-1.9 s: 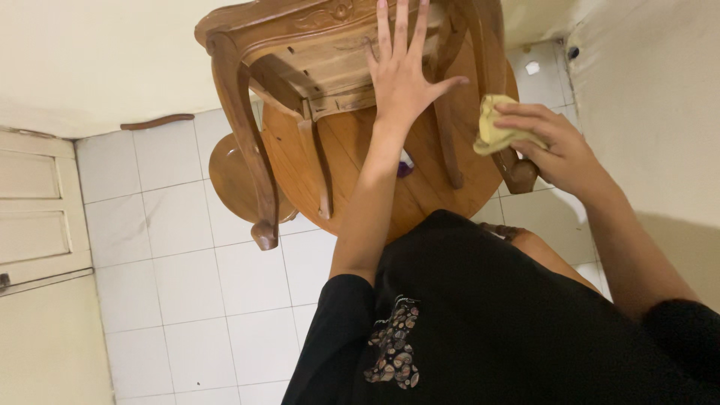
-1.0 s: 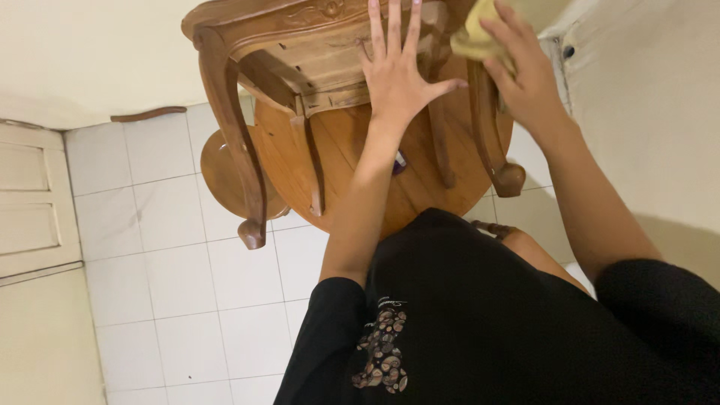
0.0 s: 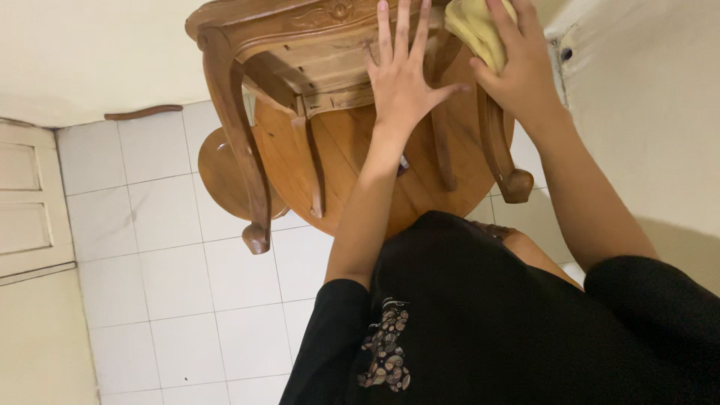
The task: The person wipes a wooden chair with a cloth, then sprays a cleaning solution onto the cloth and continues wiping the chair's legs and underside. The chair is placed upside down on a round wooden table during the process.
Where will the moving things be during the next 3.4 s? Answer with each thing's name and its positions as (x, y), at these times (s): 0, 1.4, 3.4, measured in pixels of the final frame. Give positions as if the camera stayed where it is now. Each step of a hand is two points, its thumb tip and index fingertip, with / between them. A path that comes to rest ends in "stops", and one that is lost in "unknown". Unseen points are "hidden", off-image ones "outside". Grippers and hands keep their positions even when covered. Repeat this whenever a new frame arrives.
yellow cloth: (477, 28) (489, 73) hidden
left hand: (469, 87)/(424, 3) (461, 77)/outside (464, 79)/outside
right hand: (475, 64)/outside (516, 107)/(490, 73) outside

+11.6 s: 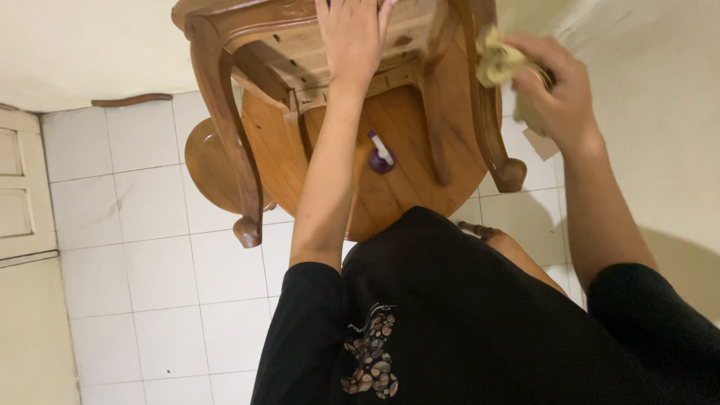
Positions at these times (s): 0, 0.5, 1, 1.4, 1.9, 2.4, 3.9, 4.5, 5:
yellow cloth: (502, 63) (488, 123) (491, 41) (482, 103) (492, 91) (488, 128) (514, 79) (505, 129) (529, 27)
right hand: (519, 80)/(508, 51) (501, 141)/(484, 125) (500, 69)/(490, 37) (497, 125)/(486, 102) (506, 113)/(495, 87) (500, 147)/(486, 131) (546, 108)/(520, 76) (539, 153)/(510, 137) (550, 67)/(542, 32)

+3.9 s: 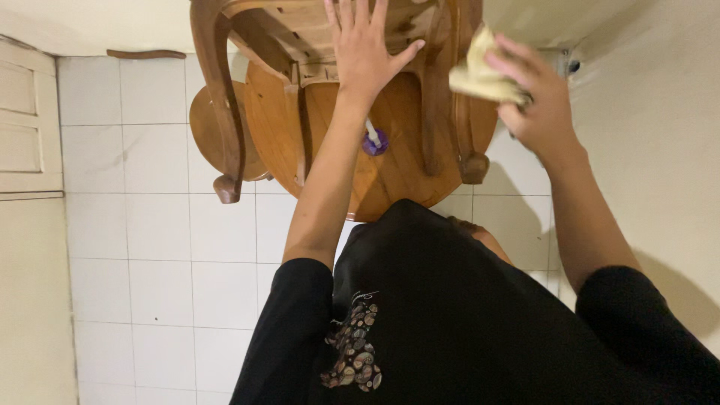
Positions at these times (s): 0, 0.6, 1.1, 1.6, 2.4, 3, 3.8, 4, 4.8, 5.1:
yellow cloth: (480, 71) (469, 122) (500, 19) (466, 6) (483, 3) (464, 39) (474, 44) (465, 63) (498, 55) (494, 77)
left hand: (418, 40)/outside (418, 39)/outside (422, 44)/outside (464, 87)/outside (456, 101)/outside (457, 97)/outside unknown
right hand: (509, 105)/(486, 68) (500, 150)/(472, 130) (517, 64)/(512, 25) (490, 42)/outside (482, 5)/outside (485, 67)/(465, 41) (486, 67)/(491, 27) (477, 91)/(471, 49) (520, 30)/(523, 3) unknown

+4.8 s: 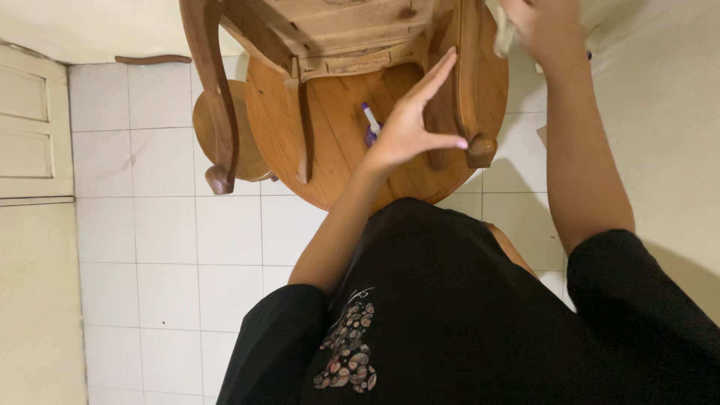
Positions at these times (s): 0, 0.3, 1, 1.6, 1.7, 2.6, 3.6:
yellow cloth: (503, 32) (499, 54) (489, 108) (478, 99) (483, 119) (492, 34) (496, 128)
left hand: (467, 149)/(455, 53) (473, 164)/(462, 59) (476, 164)/(453, 69) (475, 168)/(459, 74) (470, 164)/(458, 74) (486, 169)/(452, 68) (478, 166)/(467, 76)

